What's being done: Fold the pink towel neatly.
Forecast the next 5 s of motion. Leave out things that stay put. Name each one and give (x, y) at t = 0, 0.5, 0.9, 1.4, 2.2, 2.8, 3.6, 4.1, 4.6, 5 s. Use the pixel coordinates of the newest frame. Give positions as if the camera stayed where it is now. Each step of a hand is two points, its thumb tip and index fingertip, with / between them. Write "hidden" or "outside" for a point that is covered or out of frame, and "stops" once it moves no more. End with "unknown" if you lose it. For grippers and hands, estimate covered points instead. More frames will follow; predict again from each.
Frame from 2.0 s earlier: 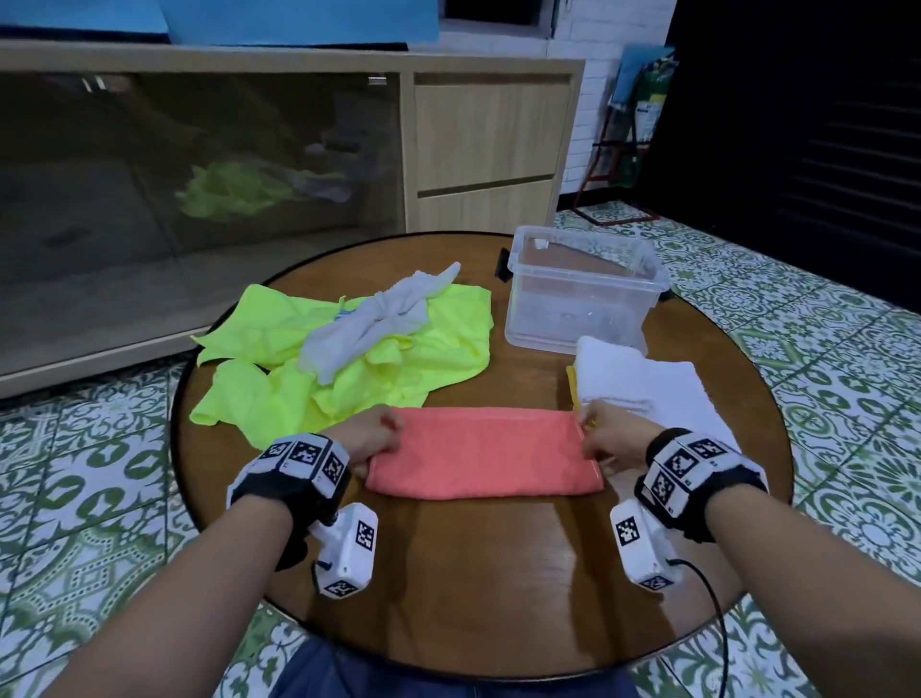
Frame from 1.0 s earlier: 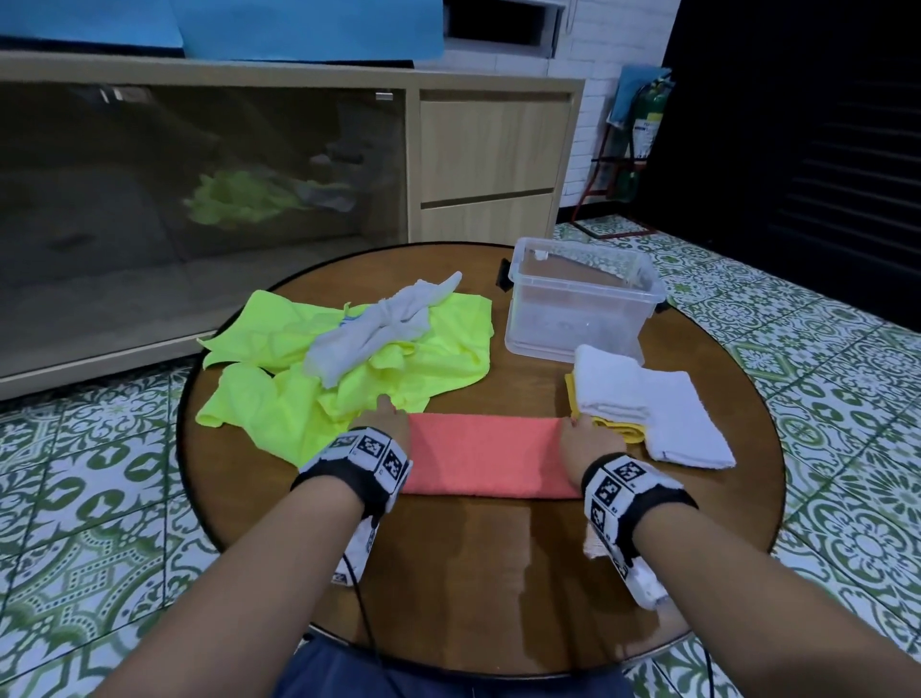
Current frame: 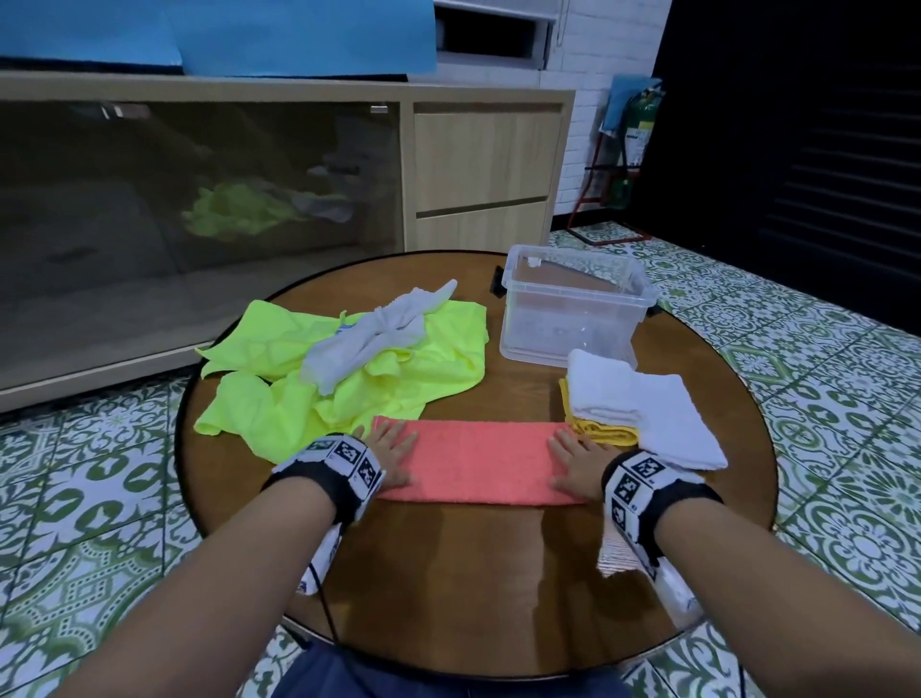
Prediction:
pink towel: (479, 462) (484, 460) (489, 463) (493, 502) (494, 493) (488, 494) (485, 466) (487, 442) (504, 478) (502, 449)
left hand: (410, 474)/(408, 427) (475, 472)/(461, 427) (456, 445)/(454, 422) (492, 482)/(483, 430) (449, 458)/(457, 397) (468, 434)/(459, 392) (487, 490)/(474, 442) (499, 471)/(479, 449) (502, 552)/(504, 491) (496, 529)/(503, 451)
right hand: (555, 476)/(553, 434) (505, 475)/(520, 432) (528, 438)/(504, 418) (497, 464)/(486, 439) (473, 428)/(484, 394) (479, 424)/(487, 390) (503, 482)/(505, 437) (499, 458)/(504, 430) (478, 449)/(477, 418) (477, 421)/(483, 392)

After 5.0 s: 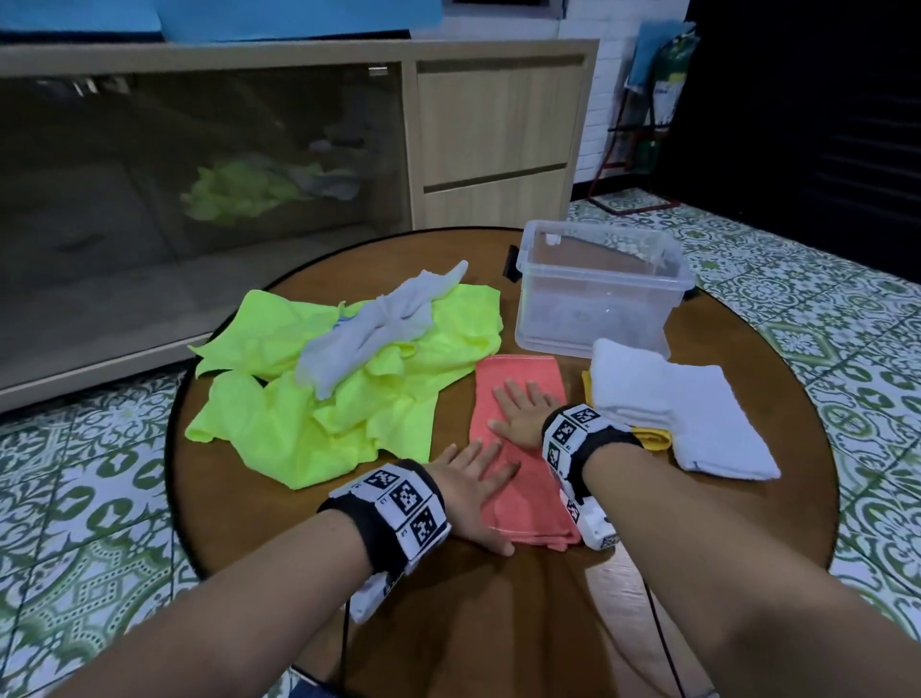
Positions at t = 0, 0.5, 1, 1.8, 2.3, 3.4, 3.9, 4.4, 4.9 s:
pink towel: (518, 455) (521, 442) (522, 429) (522, 426) (518, 421) (522, 421) stops
left hand: (512, 550)/(518, 458) (506, 522)/(522, 458) (489, 501)/(506, 449) (502, 507)/(499, 459) (478, 442)/(474, 437) (485, 431)/(466, 421) (509, 447)/(518, 428) (522, 498)/(518, 439) (490, 453)/(503, 429)
right hand: (490, 421)/(496, 387) (522, 441)/(519, 426) (523, 501)/(531, 469) (543, 484)/(536, 472) (533, 461)/(551, 429) (563, 441)/(568, 439) (553, 436)/(542, 413) (530, 490)/(534, 436) (570, 471)/(553, 441)

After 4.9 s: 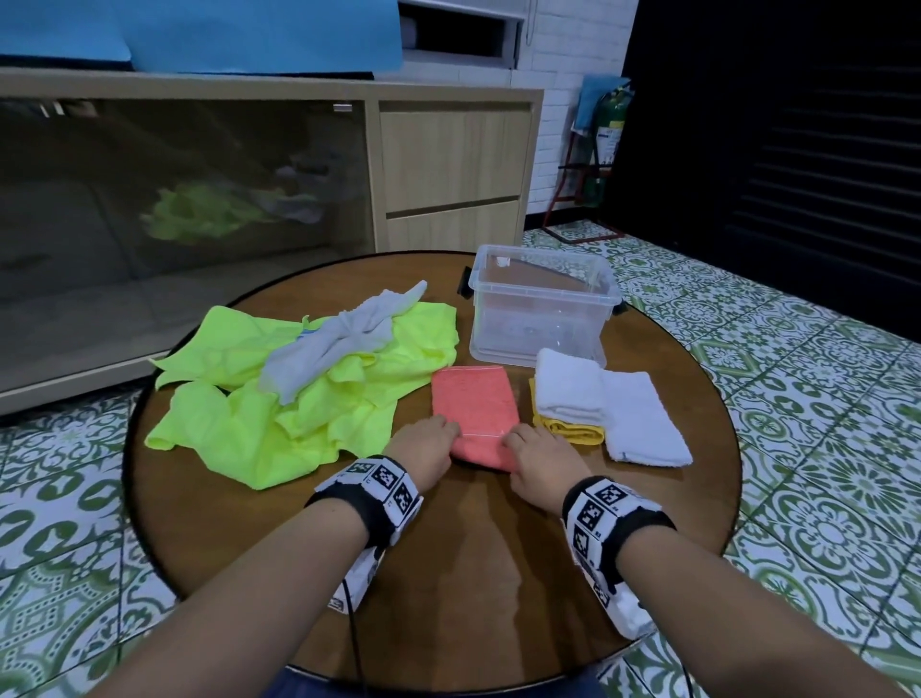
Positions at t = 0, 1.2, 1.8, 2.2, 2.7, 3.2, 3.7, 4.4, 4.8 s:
pink towel: (476, 414) (459, 429) (459, 426) (458, 425) (459, 424) (478, 413) (465, 401) (483, 381) (498, 405)
left hand: (445, 450)/(457, 429) (438, 439)/(435, 431) (429, 464)/(456, 423) (423, 407)/(421, 398) (429, 401)/(407, 403) (458, 437)/(475, 393) (446, 401)/(464, 384) (486, 382)/(480, 357) (493, 402)/(494, 369)
right hand: (516, 463)/(502, 438) (483, 425)/(495, 413) (491, 463)/(472, 421) (484, 423)/(489, 401) (478, 402)/(493, 401) (509, 414)/(506, 437) (455, 436)/(470, 358) (501, 412)/(488, 378) (546, 390)/(551, 363)

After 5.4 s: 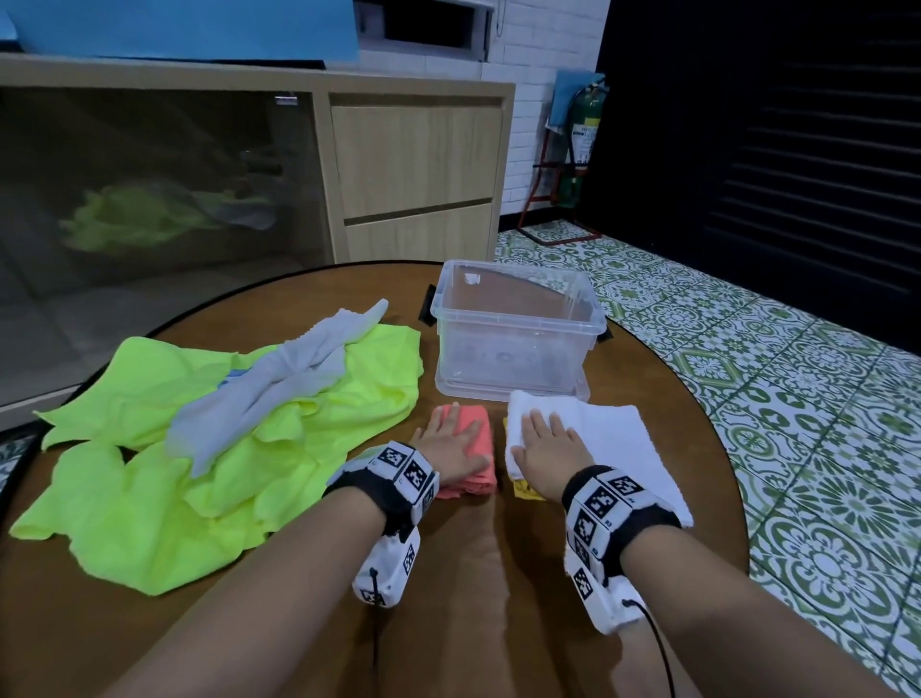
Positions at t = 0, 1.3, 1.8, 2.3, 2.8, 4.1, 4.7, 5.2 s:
pink towel: (469, 449) (395, 526) (393, 532) (373, 544) (409, 536) (367, 552) (409, 546) (407, 519)
left hand: (490, 462)/(477, 415) (359, 501)/(361, 456) (377, 533)/(377, 501) (384, 474)/(376, 502) (422, 549)/(420, 468) (364, 540)/(367, 465) (411, 465)/(409, 453) (413, 517)/(402, 468)
right hand: (517, 444)/(527, 414) (469, 483)/(477, 473) (466, 466)/(463, 466) (401, 503)/(417, 508) (433, 521)/(440, 468) (378, 570)/(395, 503) (416, 496)/(429, 508) (420, 526)/(421, 478)

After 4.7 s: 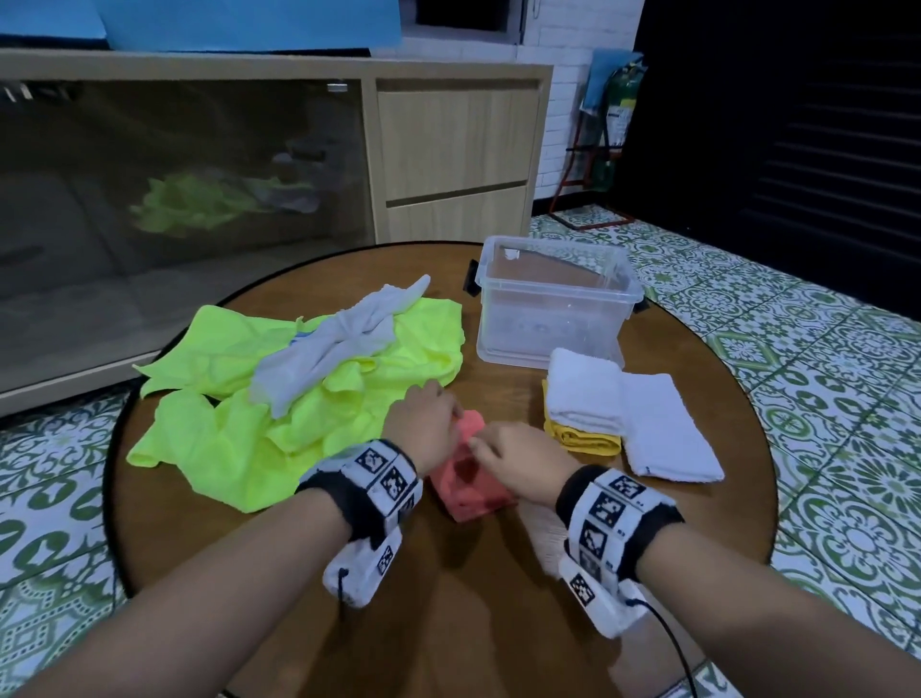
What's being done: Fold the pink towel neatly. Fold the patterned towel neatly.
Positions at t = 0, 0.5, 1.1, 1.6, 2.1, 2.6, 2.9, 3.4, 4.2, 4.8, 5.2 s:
pink towel: (468, 471) (463, 453) (480, 440) (589, 398) (601, 362) (604, 364) (592, 371) (569, 374) (584, 413) stops
floral patterned towel: (332, 344) (332, 344) (332, 344) (332, 344) (332, 344) (332, 344) (332, 344) (332, 344) (364, 286) (400, 302) (476, 404)
left hand: (461, 414)/(458, 405) (462, 462)/(450, 421) (465, 438)/(470, 402) (543, 416)/(542, 368) (570, 388)/(567, 346) (582, 398)/(580, 357) (571, 393)/(566, 358) (458, 397)/(457, 382) (316, 246)/(327, 252) (316, 202)/(310, 270) (475, 354)/(432, 279)
right hand: (468, 439)/(478, 453) (469, 469)/(468, 430) (495, 442)/(483, 411) (569, 422)/(576, 375) (592, 391)/(602, 354) (607, 396)/(612, 375) (582, 394)/(585, 364) (581, 378)/(579, 354) (357, 312)/(360, 264) (477, 266)/(472, 268) (449, 288)/(452, 295)

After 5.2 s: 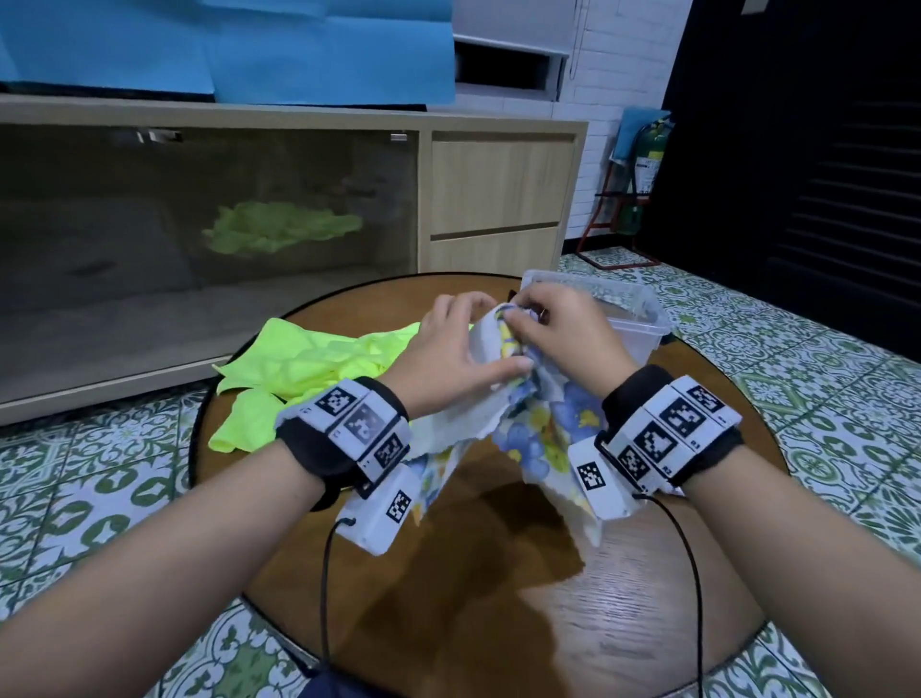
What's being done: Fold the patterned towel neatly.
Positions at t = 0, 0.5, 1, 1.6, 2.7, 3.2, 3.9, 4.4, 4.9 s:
floral patterned towel: (518, 413) (532, 424) (531, 430) (543, 426) (495, 419) (474, 396) (472, 396) (504, 353) (525, 325)
left hand: (528, 363)/(492, 300) (490, 357)/(475, 366) (484, 345)/(479, 363) (443, 383)/(433, 396) (501, 323)/(499, 326) (459, 281)/(462, 286) (313, 268)/(314, 272) (302, 228)/(316, 230) (293, 208)/(314, 206)
right hand: (507, 309)/(507, 315) (518, 332)/(517, 338) (513, 342)/(515, 351) (539, 336)/(545, 351) (505, 342)/(508, 360) (508, 380)/(532, 399) (637, 386)/(646, 400) (732, 295)/(719, 297) (791, 265)/(770, 254)

